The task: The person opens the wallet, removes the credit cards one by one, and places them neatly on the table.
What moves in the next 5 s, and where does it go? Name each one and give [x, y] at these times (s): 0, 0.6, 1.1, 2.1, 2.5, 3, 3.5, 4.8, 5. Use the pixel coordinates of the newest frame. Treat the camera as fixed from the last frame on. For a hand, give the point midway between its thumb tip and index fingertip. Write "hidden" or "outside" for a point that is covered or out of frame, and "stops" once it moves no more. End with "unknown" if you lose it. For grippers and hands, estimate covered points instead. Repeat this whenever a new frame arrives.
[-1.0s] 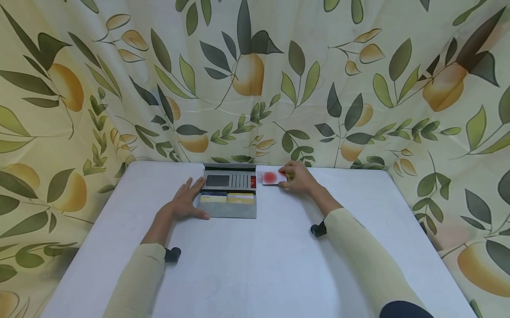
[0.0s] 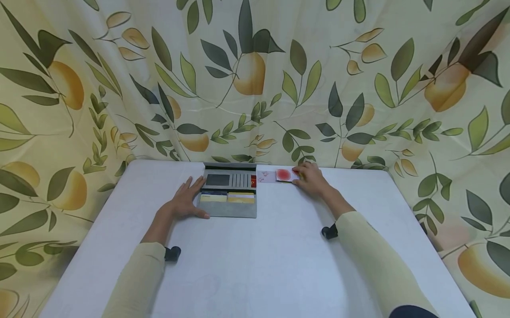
white card with red circle: [288, 176] [294, 177] [300, 177] [314, 178] stops
right hand: [302, 175] [308, 175] [314, 176] [328, 177] [330, 177] [331, 178] [329, 178] [326, 176] [321, 174]

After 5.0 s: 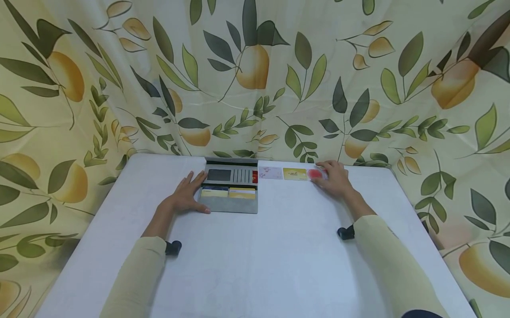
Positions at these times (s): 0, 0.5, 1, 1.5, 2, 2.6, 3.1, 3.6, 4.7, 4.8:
right hand: [323, 171] [309, 170] [294, 172] [280, 173] [267, 175] [264, 176] [264, 176] stops

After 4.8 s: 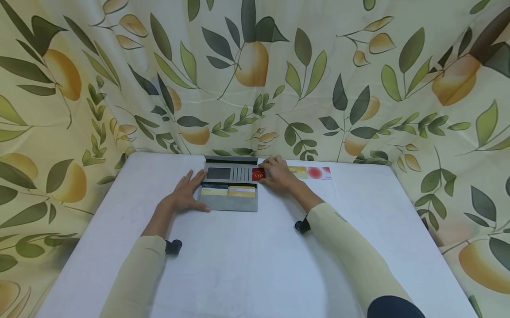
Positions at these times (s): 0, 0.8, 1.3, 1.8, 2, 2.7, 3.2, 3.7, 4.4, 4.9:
red VIP card: [260, 175] [263, 174] [268, 174] [279, 172] [285, 171] [304, 171] [319, 171] [329, 173] [340, 174] [342, 173]
right hand: [268, 173] [273, 174] [281, 173] [292, 170] [298, 170] [317, 169] [332, 170] [343, 172] [354, 175] [354, 173]

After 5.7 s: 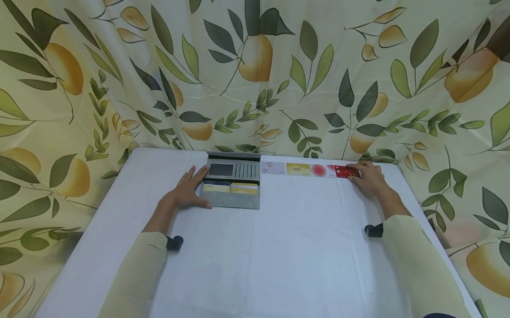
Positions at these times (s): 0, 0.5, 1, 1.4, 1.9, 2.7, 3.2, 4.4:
right hand: [357, 172] [357, 171] [348, 168] [334, 167] [318, 171] [295, 178] [280, 183] [263, 190]

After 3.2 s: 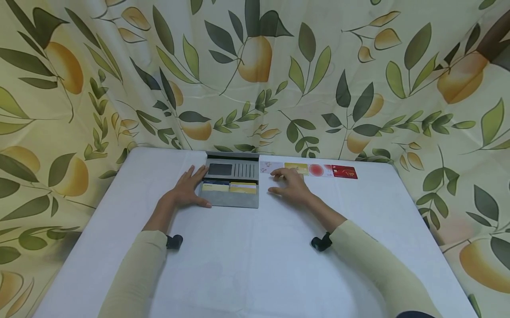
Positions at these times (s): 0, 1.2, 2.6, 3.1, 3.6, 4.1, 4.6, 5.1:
gold card: [242, 190] [243, 190] [243, 186] [244, 184] [245, 183] [247, 182] [257, 181] [265, 180]
right hand: [279, 182] [262, 190] [263, 184] [264, 180] [259, 183] [261, 184] [271, 182] [279, 181]

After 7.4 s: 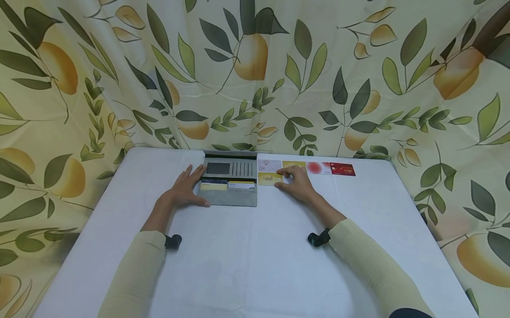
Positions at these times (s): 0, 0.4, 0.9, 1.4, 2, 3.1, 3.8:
right hand: [285, 178] [285, 178] [280, 177] [267, 182] [259, 186] stops

